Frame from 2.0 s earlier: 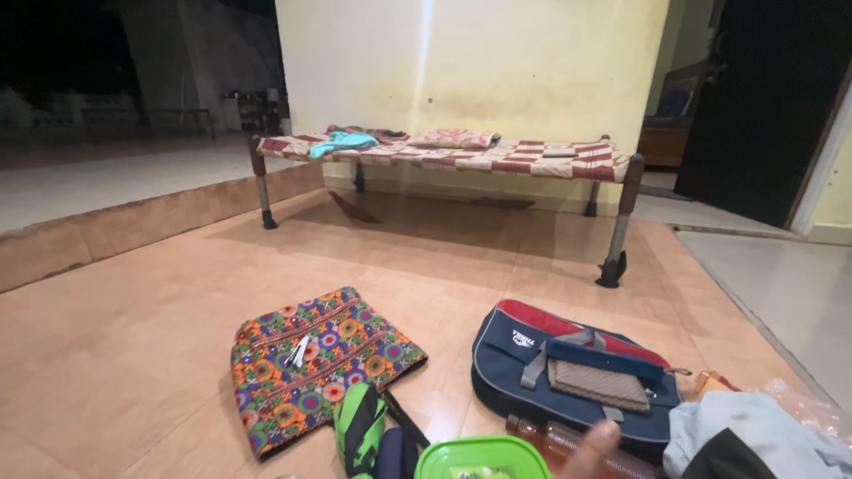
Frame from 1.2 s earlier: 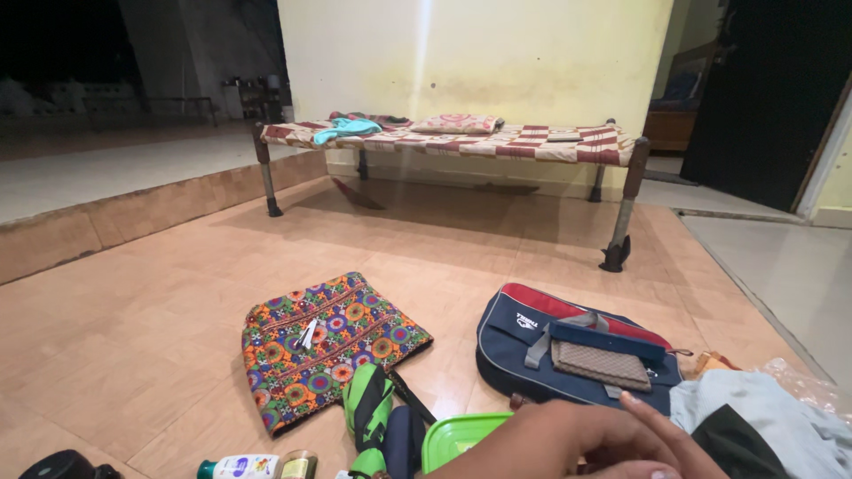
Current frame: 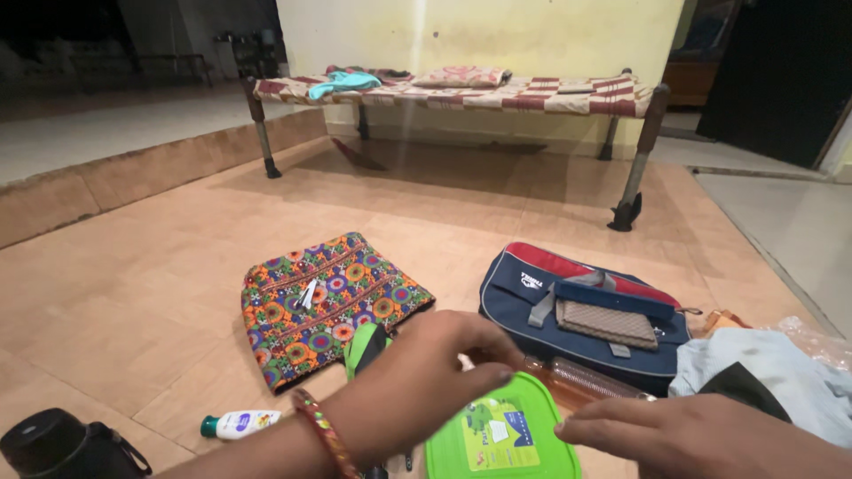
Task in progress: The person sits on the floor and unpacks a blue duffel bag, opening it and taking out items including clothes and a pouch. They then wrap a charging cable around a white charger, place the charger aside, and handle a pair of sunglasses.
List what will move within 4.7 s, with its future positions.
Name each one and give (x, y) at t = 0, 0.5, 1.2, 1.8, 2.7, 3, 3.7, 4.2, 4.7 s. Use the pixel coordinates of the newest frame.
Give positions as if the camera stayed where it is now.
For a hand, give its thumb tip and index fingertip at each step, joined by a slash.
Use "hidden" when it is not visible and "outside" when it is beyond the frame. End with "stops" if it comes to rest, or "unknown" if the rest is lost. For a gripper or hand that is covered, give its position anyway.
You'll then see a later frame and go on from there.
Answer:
container with green lid: (501, 432) (501, 432) (501, 432) (501, 432) (501, 432) (503, 457) (485, 448) (471, 430) (471, 430)
left hand: (509, 375)/(514, 369) (405, 371)/(405, 367) outside outside outside outside outside outside/(430, 459) (491, 343)/(500, 310)
right hand: outside/(565, 427) outside/(563, 459) outside outside outside outside outside outside (619, 351)/(609, 322)

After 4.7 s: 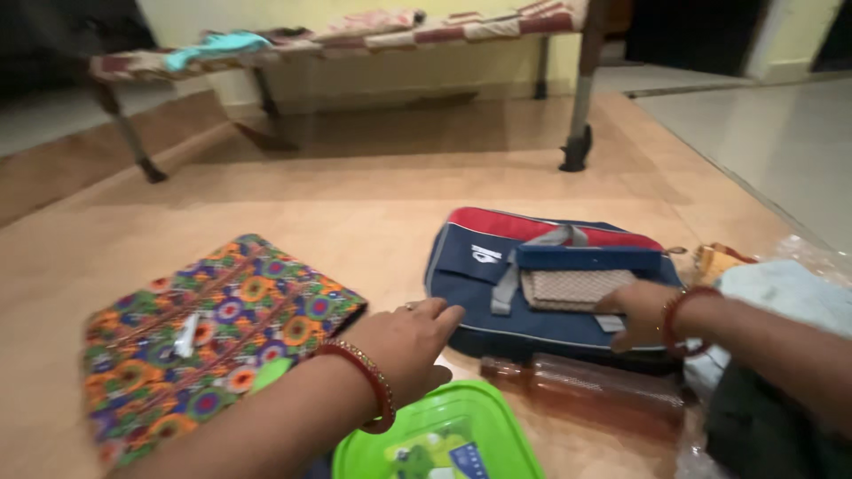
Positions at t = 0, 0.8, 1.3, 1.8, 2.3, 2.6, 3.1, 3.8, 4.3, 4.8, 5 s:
long blue box: (590, 259) (596, 280) (587, 279) (583, 282) (586, 288) (604, 294) (659, 422) outside outside outside (678, 478)
beige checkered pouch: (579, 289) (579, 289) (598, 314) (597, 319) (595, 331) (579, 372) outside outside outside hidden hidden
left hand: (439, 377)/(449, 320) (554, 349)/(542, 304) (566, 328)/(572, 311) (564, 326)/(563, 322) (558, 338)/(556, 332) (544, 412)/(546, 382) outside outside outside/(597, 450) outside/(613, 439) outside/(589, 443)
right hand: (617, 343)/(595, 303) (656, 318)/(660, 263) (621, 300)/(627, 269) (612, 282)/(611, 275) (611, 306)/(620, 284) (627, 304)/(645, 286) (690, 443)/(700, 405) outside (678, 473)/(669, 442) (597, 402)/(573, 364) (605, 408)/(584, 387)

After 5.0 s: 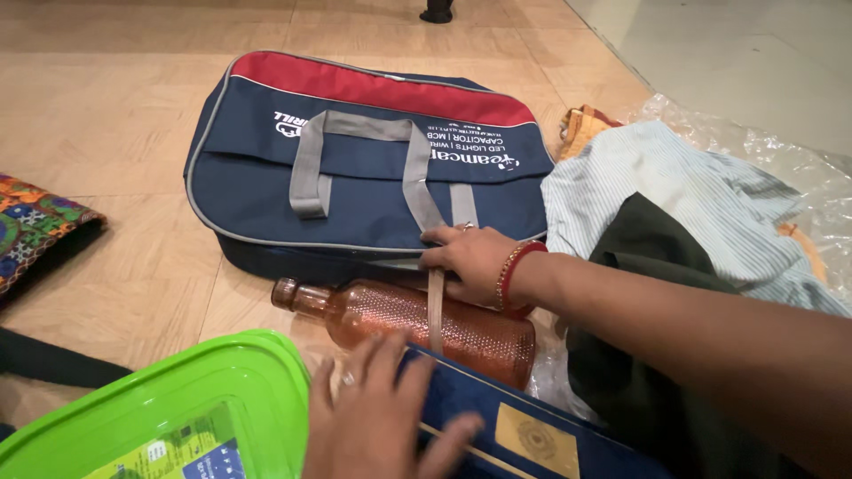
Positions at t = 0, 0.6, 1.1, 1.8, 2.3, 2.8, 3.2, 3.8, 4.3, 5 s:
blue and red duffel bag: (370, 165) (370, 165) (368, 170) (367, 156) (380, 146) (351, 168) (330, 171) (331, 175) (339, 159) (312, 121)
plastic-wrapped green and pink clothes: hidden hidden hidden hidden (357, 176) (357, 176) (360, 193) (350, 174) (409, 108) hidden
left hand: (461, 417)/(420, 343) (345, 265)/(342, 243) (319, 284)/(325, 249) (318, 178)/(311, 200) (223, 88)/(239, 106) (177, 2)/(204, 14) (264, 47)/(266, 42) (243, 38)/(281, 59) (300, 55)/(302, 82) outside/(211, 8)
right hand: (448, 289)/(425, 267) (469, 278)/(433, 242) (440, 293)/(403, 266) (462, 322)/(429, 295) (465, 303)/(435, 268) (478, 291)/(443, 259) (413, 205)/(436, 218) (441, 159)/(445, 165) (483, 107)/(488, 109) outside

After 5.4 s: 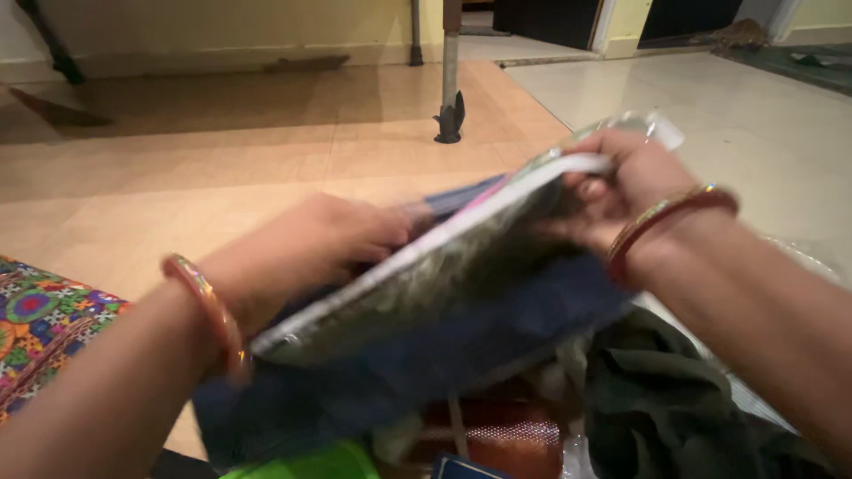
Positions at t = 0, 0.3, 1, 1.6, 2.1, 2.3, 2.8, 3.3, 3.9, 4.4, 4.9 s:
blue and red duffel bag: (413, 339) (403, 341) (490, 363) (377, 354) (379, 339) (402, 310) (370, 179) (326, 190) (318, 324) stops
plastic-wrapped green and pink clothes: (459, 253) (437, 240) (411, 196) (193, 157) outside stops
left hand: (386, 214)/(398, 236) (453, 299)/(418, 247) (284, 163)/(277, 154) (114, 191)/(115, 195) (382, 332)/(374, 299) (306, 194)/(310, 192) outside (256, 110)/(287, 98) (216, 349)/(231, 274) unknown
right hand: (572, 143)/(578, 152) (520, 170)/(527, 175) (576, 283)/(584, 249) (517, 326)/(538, 285) (490, 341)/(511, 275) (519, 444)/(466, 400) (520, 430)/(486, 397) (428, 316)/(391, 275) (500, 409)/(433, 372) outside unknown

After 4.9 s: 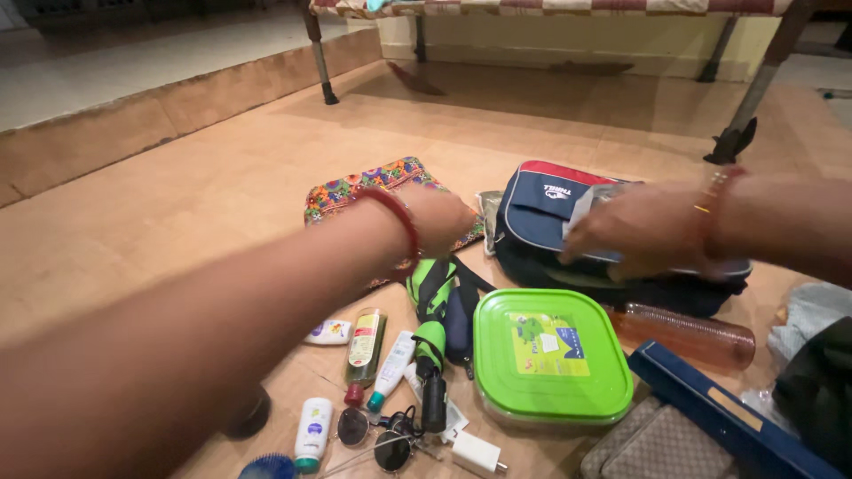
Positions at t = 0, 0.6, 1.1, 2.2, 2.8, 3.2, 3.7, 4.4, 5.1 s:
white charger with cable: (475, 454) (495, 457) (498, 466) outside (379, 6) (389, 66) outside outside outside
left hand: (418, 256)/(445, 244) (485, 446)/(488, 429) (476, 471)/(478, 455) outside (409, 62)/outside (395, 90)/(433, 61) outside outside unknown
right hand: (619, 271)/(558, 260) (619, 349)/(571, 338) (637, 368)/(596, 353) (401, 59)/(383, 54) (464, 56)/(460, 2) outside outside unknown

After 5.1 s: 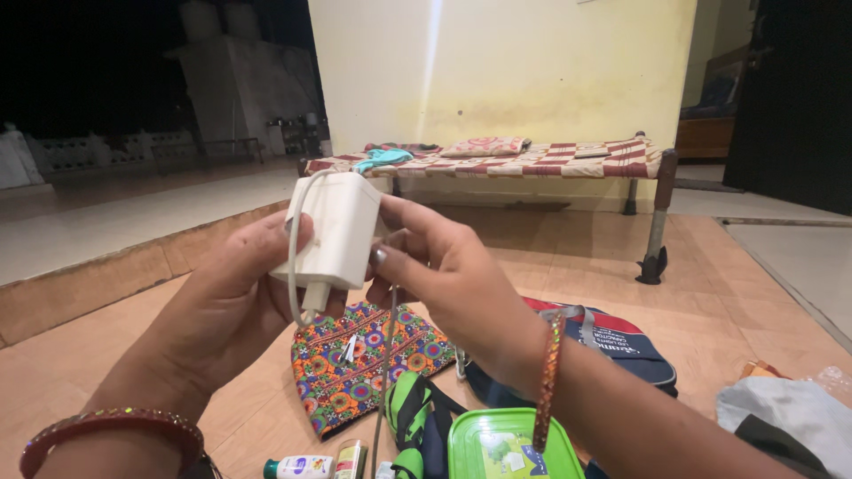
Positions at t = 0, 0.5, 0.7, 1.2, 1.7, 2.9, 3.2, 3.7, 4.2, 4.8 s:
white charger with cable: (329, 230) (325, 205) (341, 208) (353, 212) (359, 212) (346, 217) (347, 217) (343, 219) (336, 235) (322, 258)
left hand: (295, 217)/(347, 216) (313, 203)/(328, 185) (342, 209)/(331, 185) (366, 213)/(334, 190) (378, 215)/(335, 177) (330, 200)/(346, 201) (331, 203)/(351, 202) (358, 217)/(324, 187) (339, 225)/(326, 228) (327, 245)/(307, 258)
right hand: (372, 256)/(361, 200) (348, 298)/(360, 224) (369, 271)/(361, 252) (387, 260)/(369, 273) (392, 260)/(381, 285) (393, 291)/(385, 256) (398, 287)/(375, 254) (396, 296)/(378, 282) (400, 301)/(384, 290) (388, 331)/(384, 315)

